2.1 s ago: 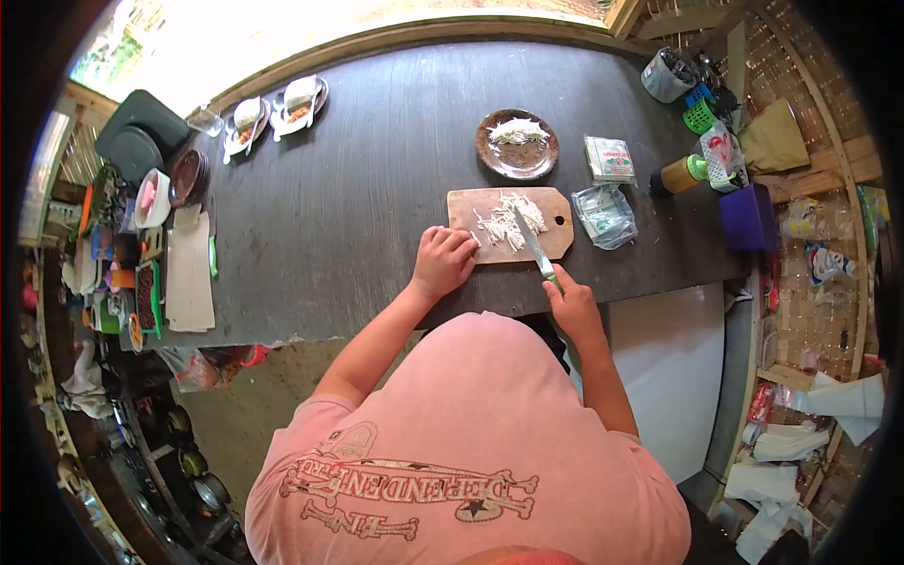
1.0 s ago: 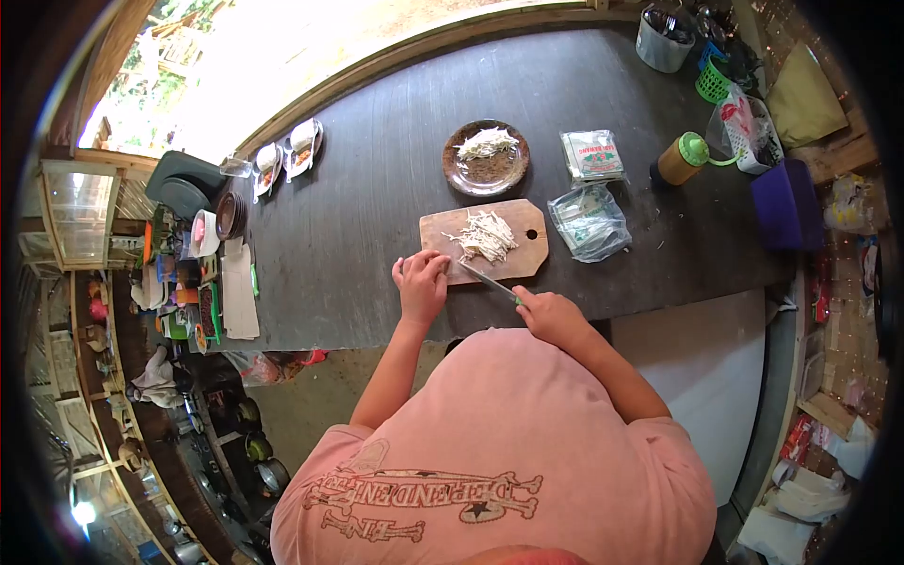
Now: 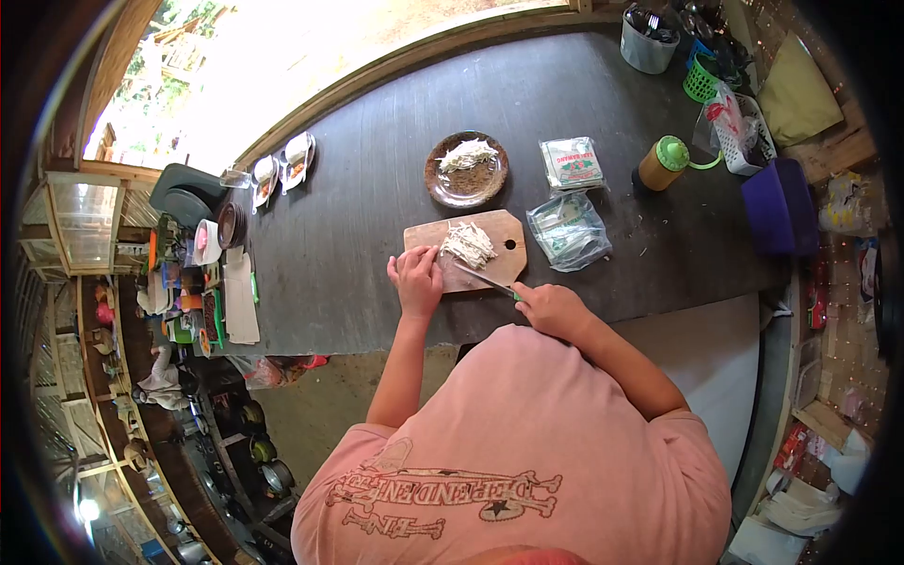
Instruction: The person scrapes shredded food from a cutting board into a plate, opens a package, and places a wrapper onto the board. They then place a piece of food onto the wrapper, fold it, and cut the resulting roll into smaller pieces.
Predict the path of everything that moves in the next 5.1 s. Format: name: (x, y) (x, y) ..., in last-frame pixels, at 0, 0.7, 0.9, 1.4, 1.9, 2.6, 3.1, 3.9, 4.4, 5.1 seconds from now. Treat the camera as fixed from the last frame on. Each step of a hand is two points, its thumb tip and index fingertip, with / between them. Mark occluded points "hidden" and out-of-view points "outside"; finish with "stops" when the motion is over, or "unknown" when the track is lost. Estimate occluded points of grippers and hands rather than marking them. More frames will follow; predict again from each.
green-handled knife: (493, 282) (496, 286) (493, 278) (507, 278) (494, 283) (520, 231) (513, 211) (474, 201) (467, 191) (488, 177)
wooden cutting board: (465, 251) (465, 251) (465, 251) (465, 251) (465, 253) (467, 255) (458, 258) (438, 212) stops
pile of shredded white strips: (469, 243) (469, 243) (469, 243) (469, 243) (469, 243) (473, 241) (467, 243) (465, 164) stops
left hand: (433, 263)/(434, 243) (446, 258)/(435, 255) (444, 239)/(433, 235) (419, 276)/(409, 264) (431, 274)/(403, 256) (450, 277)/(406, 259) (411, 272)/(401, 257) (388, 227)/(380, 216) (390, 219)/(386, 208) (382, 224)/(382, 213)
right hand: (519, 301)/(522, 286) (522, 301)/(523, 287) (515, 301)/(515, 287) (531, 295)/(533, 279) (517, 297)/(521, 285) (525, 261)/(530, 244) (523, 247)/(527, 228) (502, 200)/(502, 195) (492, 186)/(494, 183) (516, 179)/(521, 177)

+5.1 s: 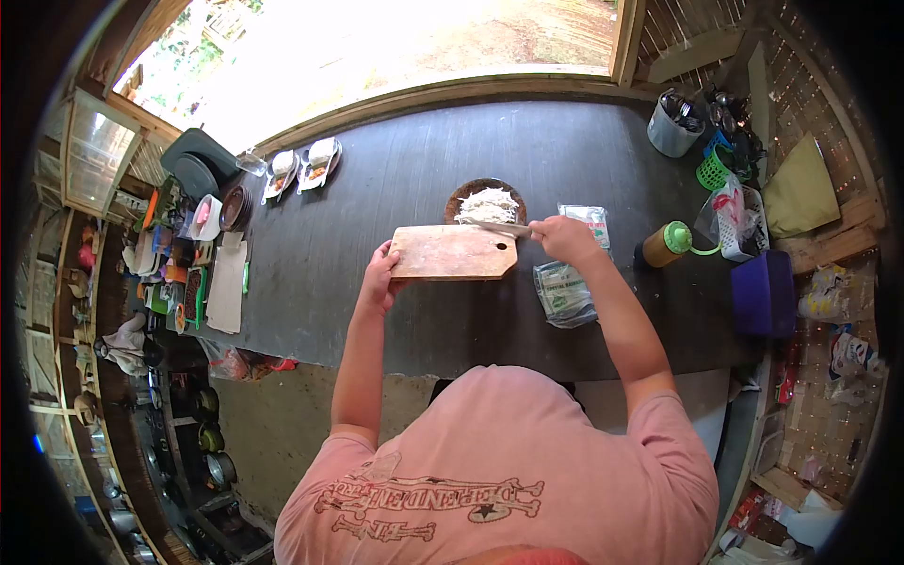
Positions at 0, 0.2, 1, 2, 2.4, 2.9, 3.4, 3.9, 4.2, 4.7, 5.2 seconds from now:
green-handled knife: (506, 227) (505, 228) (509, 242) (488, 254) (475, 314) (453, 294) (457, 302) stops
wooden cutting board: (452, 251) (445, 257) (445, 272) (437, 270) (445, 292) (449, 302) stops
clear plastic wrapper bag: (565, 294) (565, 294) (565, 294) (565, 294) (565, 294) (565, 294) (565, 294) (561, 284) (564, 280) (561, 274) (579, 286)
white spring roll wrapper: hidden hidden hidden hidden hidden hidden hidden hidden hidden (557, 290) (582, 301)
left hand: (397, 249)/(397, 238) (390, 256)/(389, 244) (390, 273)/(390, 256) (384, 268)/(386, 249) (399, 290)/(397, 266) (407, 312)/(401, 281) (412, 350)/(416, 333) (528, 341)/(541, 335) (558, 307)/(561, 304) (553, 306)/(550, 292) (573, 300)/(572, 291)
right hand: (533, 235)/(536, 234) (533, 231)/(535, 229) (532, 256)/(535, 251) (494, 270)/(493, 256) (485, 336)/(482, 316) (465, 317)/(461, 301) (569, 339)/(572, 328) (572, 305)/(575, 303) (574, 301)/(575, 299) (567, 298)/(568, 297) (595, 298)/(596, 289)

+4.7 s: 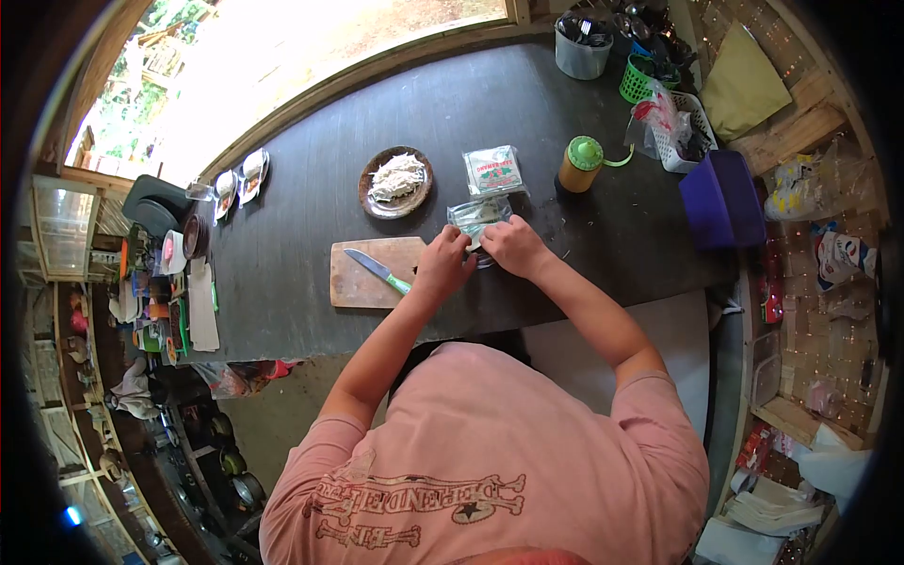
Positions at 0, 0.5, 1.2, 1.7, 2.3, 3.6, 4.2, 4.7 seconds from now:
clear plastic wrapper bag: (479, 222) (498, 229) (532, 225) (543, 232) stops
white spring roll wrapper: (476, 239) (499, 243) (505, 242) (452, 302) (341, 290) (351, 284) (362, 284) (361, 284)
left hand: (473, 255)/(468, 241) (488, 244)/(485, 235) (518, 249)/(516, 230) (442, 292)/(442, 286) (334, 282)/(332, 277) (336, 283)/(331, 270) (347, 271)/(346, 269) (345, 274)/(345, 275)
right hand: (489, 245)/(491, 243) (513, 238)/(510, 228) (515, 239)/(518, 235) (457, 293)/(457, 279) (356, 288)/(352, 282) (367, 271)/(356, 253) (363, 263)/(362, 263) (369, 267)/(361, 261)

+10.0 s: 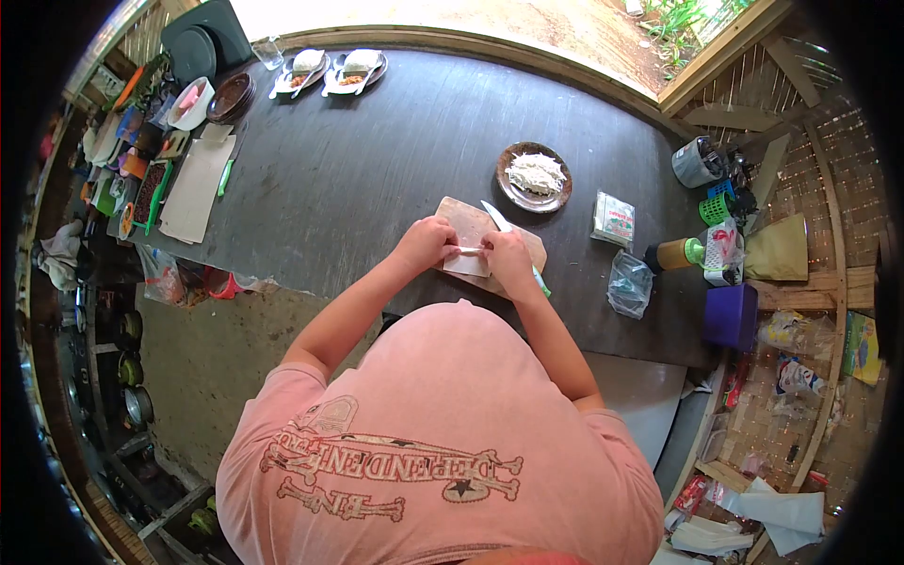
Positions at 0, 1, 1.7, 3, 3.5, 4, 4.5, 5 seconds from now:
left hand: (456, 247)/(453, 242) (460, 251)/(460, 245) (457, 251)/(457, 246) (452, 255)/(453, 252) (457, 258)/(454, 254) (457, 256)/(457, 252) (456, 264)/(455, 258) (455, 266)/(454, 261)
right hand: (481, 248)/(483, 239) (478, 252)/(478, 250) (478, 259)/(480, 258) (483, 264)/(480, 263) (473, 252)/(477, 253) (473, 256)/(474, 256) stops

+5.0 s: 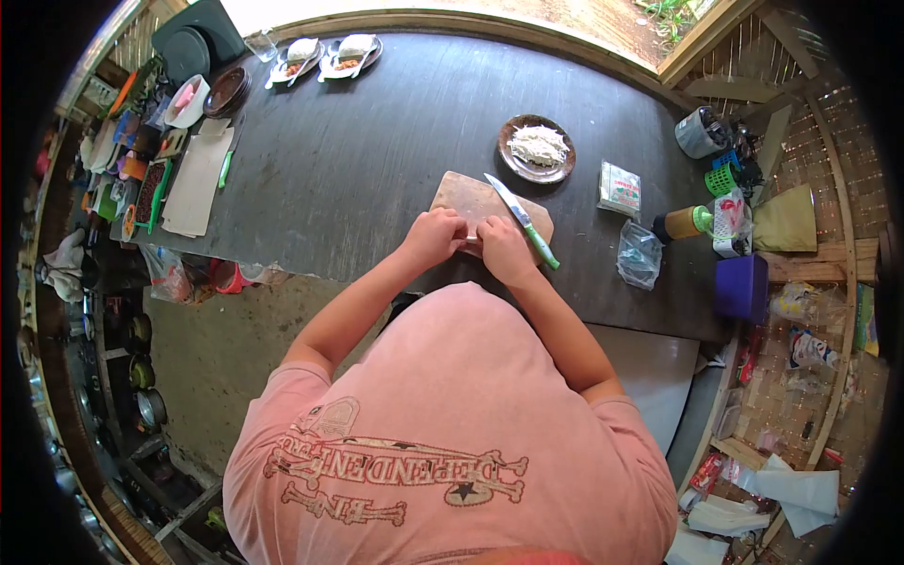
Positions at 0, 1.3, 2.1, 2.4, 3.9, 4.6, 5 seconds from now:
green-handled knife: (521, 219) (521, 219) (522, 221) (520, 215) (514, 246) (498, 252) (499, 250)
white spring roll wrapper: (472, 239) (480, 231) (487, 228) (487, 233) (484, 223) stops
left hand: (461, 240)/(459, 235) (469, 235)/(466, 230) (476, 230)/(476, 224) stops
right hand: (480, 235)/(481, 236) (494, 237)/(492, 230) (527, 246)/(533, 226) (495, 233)/(497, 226) (523, 276)/(525, 252) (509, 281)/(510, 255) (508, 282)/(511, 256)

